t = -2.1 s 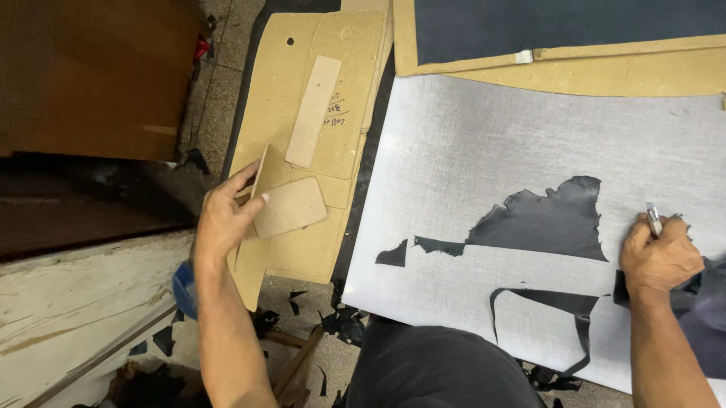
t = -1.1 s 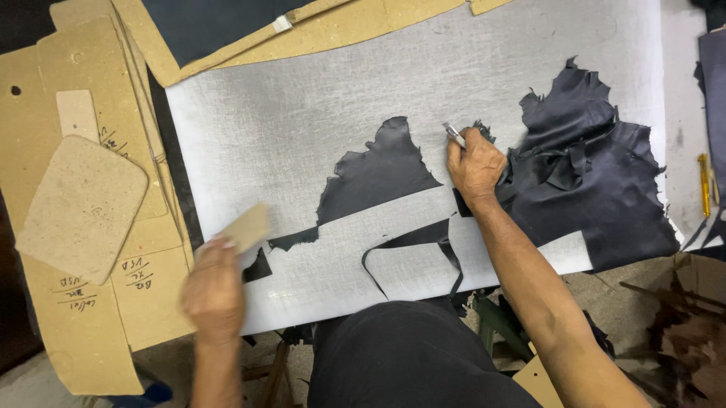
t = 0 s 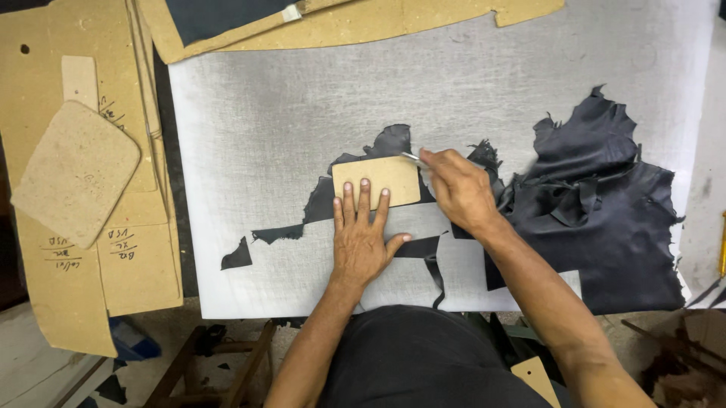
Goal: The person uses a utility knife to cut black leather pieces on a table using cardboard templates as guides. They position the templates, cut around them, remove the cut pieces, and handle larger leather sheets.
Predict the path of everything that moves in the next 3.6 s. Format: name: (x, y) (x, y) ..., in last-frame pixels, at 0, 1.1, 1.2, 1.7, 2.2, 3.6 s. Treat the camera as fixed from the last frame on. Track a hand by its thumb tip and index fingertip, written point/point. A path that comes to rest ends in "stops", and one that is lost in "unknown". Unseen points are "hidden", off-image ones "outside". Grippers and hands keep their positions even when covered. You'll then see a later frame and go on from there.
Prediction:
silver utility knife: (415, 160) (428, 167) (426, 168) (434, 227) (353, 191) (426, 169)
small rectangular cardboard template: (377, 182) (380, 180) (378, 179) (404, 179) (413, 183) (390, 183)
left hand: (412, 237)/(385, 192) (404, 207)/(407, 171) (402, 207)/(407, 173) (379, 178)/(406, 164) (383, 157)/(414, 159) (345, 179)/(401, 160)
right hand: (434, 173)/(424, 154) (430, 183)/(434, 173) (426, 178)/(430, 169) (430, 243)/(436, 236) (350, 190)/(353, 180) (424, 178)/(429, 172)

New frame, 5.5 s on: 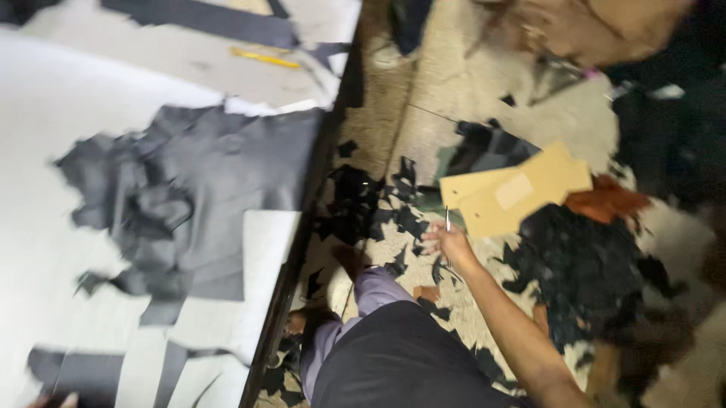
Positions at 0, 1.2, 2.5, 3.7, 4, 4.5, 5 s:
silver utility knife: (448, 221) outside (81, 363) (287, 162) (279, 129) (262, 118) (260, 112)
ragged black leather offcut: (45, 365) (45, 365) (52, 401) hidden hidden hidden hidden
small rectangular black leather piece: (91, 377) (1, 168) hidden hidden hidden hidden hidden
thin forked black leather strip: (174, 365) (174, 365) outside hidden hidden hidden hidden
crumpled black leather scrap: (159, 221) (159, 221) (159, 221) (160, 233) (261, 363) hidden hidden
right hand: (430, 219)/(424, 216) outside (85, 357)/(90, 346) (287, 163)/(283, 158) (275, 138)/(268, 123) (266, 133)/(255, 110) (259, 134)/(252, 109)

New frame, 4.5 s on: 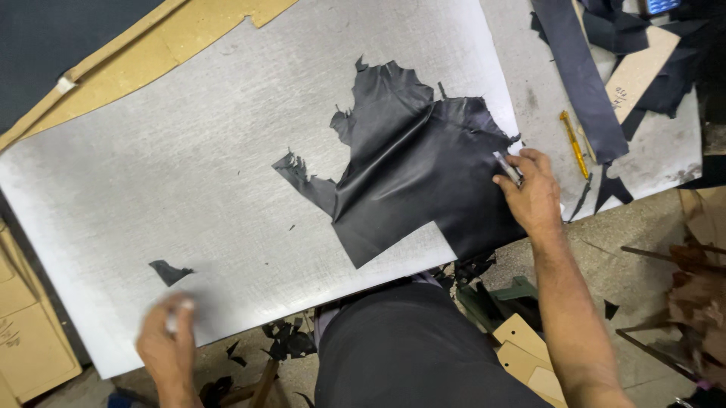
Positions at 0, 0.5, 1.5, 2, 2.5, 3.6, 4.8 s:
silver utility knife: (507, 168) (513, 164) (468, 162) (355, 158) (445, 152) stops
large black leather sheet: (420, 164) (420, 166) (380, 226) (219, 224) (203, 227) (217, 229) (232, 228)
left hand: (195, 303)/(187, 303) (382, 279)/(395, 261) (262, 248)/(262, 232) (122, 292)/(80, 283) (253, 326)/(242, 307) (274, 284)/(256, 251) (168, 222)/(120, 203)
right hand: (496, 179)/(510, 156) (492, 175)/(510, 154) (447, 164)/(454, 158) (351, 168)/(351, 156) (378, 185)/(398, 180) (378, 189)/(387, 190) (341, 147)/(341, 115)

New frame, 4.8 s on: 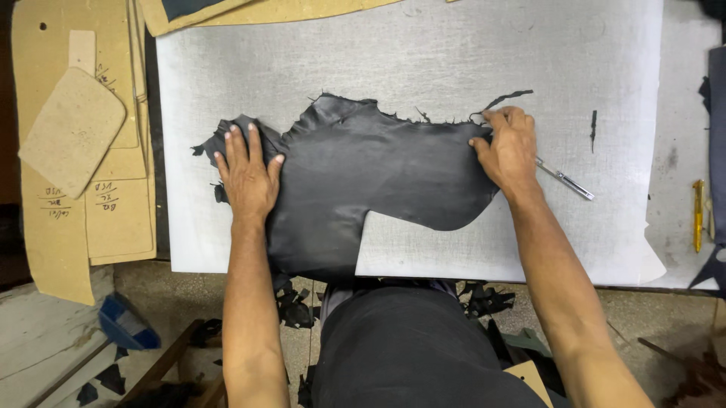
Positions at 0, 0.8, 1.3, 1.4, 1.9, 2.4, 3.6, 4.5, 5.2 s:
wide rounded cardboard template: (73, 131) (73, 131) (73, 131) (73, 131) (73, 131) (73, 131) (48, 101) (86, 115) (86, 115)
long taped cardboard template: hidden hidden hidden hidden hidden hidden hidden (246, 181) (310, 194)
large black leather sheet: (346, 176) (349, 177) (357, 166) (355, 166) (367, 161) (357, 170) (369, 168) (370, 156) (370, 156)
left hand: (286, 150)/(252, 117) (268, 140)/(236, 106) (271, 128)/(255, 116) (270, 125)/(255, 109) (259, 105)/(247, 101) (246, 93)/(241, 91) (100, 141)/(105, 148) (276, 257)/(286, 258) (340, 274)/(350, 275)
right hand: (472, 138)/(486, 108) (471, 137)/(487, 123) (500, 111)/(499, 107) (470, 122)/(473, 106) (309, 244)/(300, 195) (301, 161)/(294, 107) (320, 130)/(327, 94) (398, 225)/(397, 215) (368, 245)/(364, 213)

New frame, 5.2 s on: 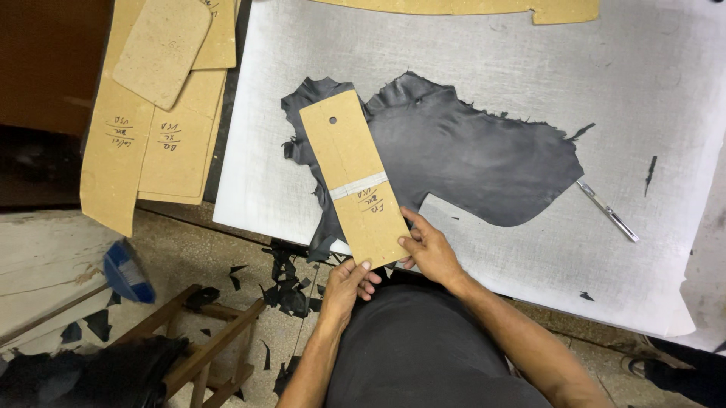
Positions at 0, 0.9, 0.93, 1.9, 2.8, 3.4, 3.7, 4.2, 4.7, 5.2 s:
long taped cardboard template: (356, 180) (343, 220) (362, 253) (439, 179) (442, 185) (440, 192) (443, 186) (448, 179) stops
large black leather sheet: (425, 153) (424, 149) (414, 153) (411, 166) (411, 166) (411, 166) (411, 166) (414, 159) (412, 166) (407, 162)
left hand: (367, 263)/(376, 267) (306, 263)/(313, 260) (298, 257)/(304, 254) (388, 136)/(380, 111) (367, 188)/(364, 152) (364, 194)/(360, 164) (365, 191)/(364, 154) (395, 115)/(393, 89) (390, 123)/(388, 115) (395, 185)/(399, 153)
right hand: (402, 241)/(403, 210) (379, 276)/(374, 247) (385, 274)/(380, 241) (518, 219)/(535, 206) (507, 238)/(514, 229) (507, 245)/(513, 235) stops

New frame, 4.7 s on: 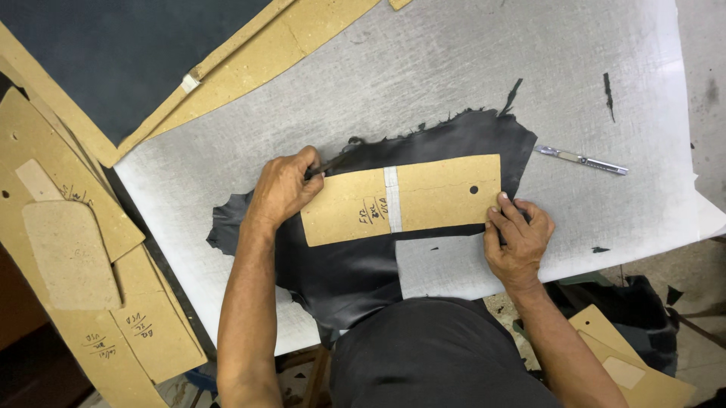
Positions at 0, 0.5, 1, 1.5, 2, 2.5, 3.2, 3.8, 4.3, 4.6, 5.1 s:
silver utility knife: (582, 160) (582, 160) (582, 160) (582, 160) (582, 160) (582, 160) (582, 160) (585, 150) (334, 174) (313, 170) (412, 158)
long taped cardboard template: (402, 199) (401, 197) (397, 195) (389, 190) (391, 185) (393, 182) (392, 177) (393, 184) (415, 182) (414, 185) (390, 196)
left hand: (318, 178)/(310, 172) (358, 235)/(343, 203) (365, 227)/(347, 195) (367, 221)/(345, 190) (367, 215)/(346, 183) (295, 246)/(285, 229) (308, 333)/(299, 324) (417, 222)/(371, 192) (416, 213)/(369, 183) (417, 214)/(342, 185) (400, 222)/(320, 188)
right hand: (489, 222)/(492, 208) (490, 222)/(492, 210) (492, 222)/(494, 207) (497, 214)/(492, 206) (495, 204)/(491, 196) (492, 203)/(492, 192) (513, 190)/(512, 176) (575, 154)/(577, 139) (368, 176)/(351, 162) (343, 175)/(326, 160) (430, 177)/(414, 155)

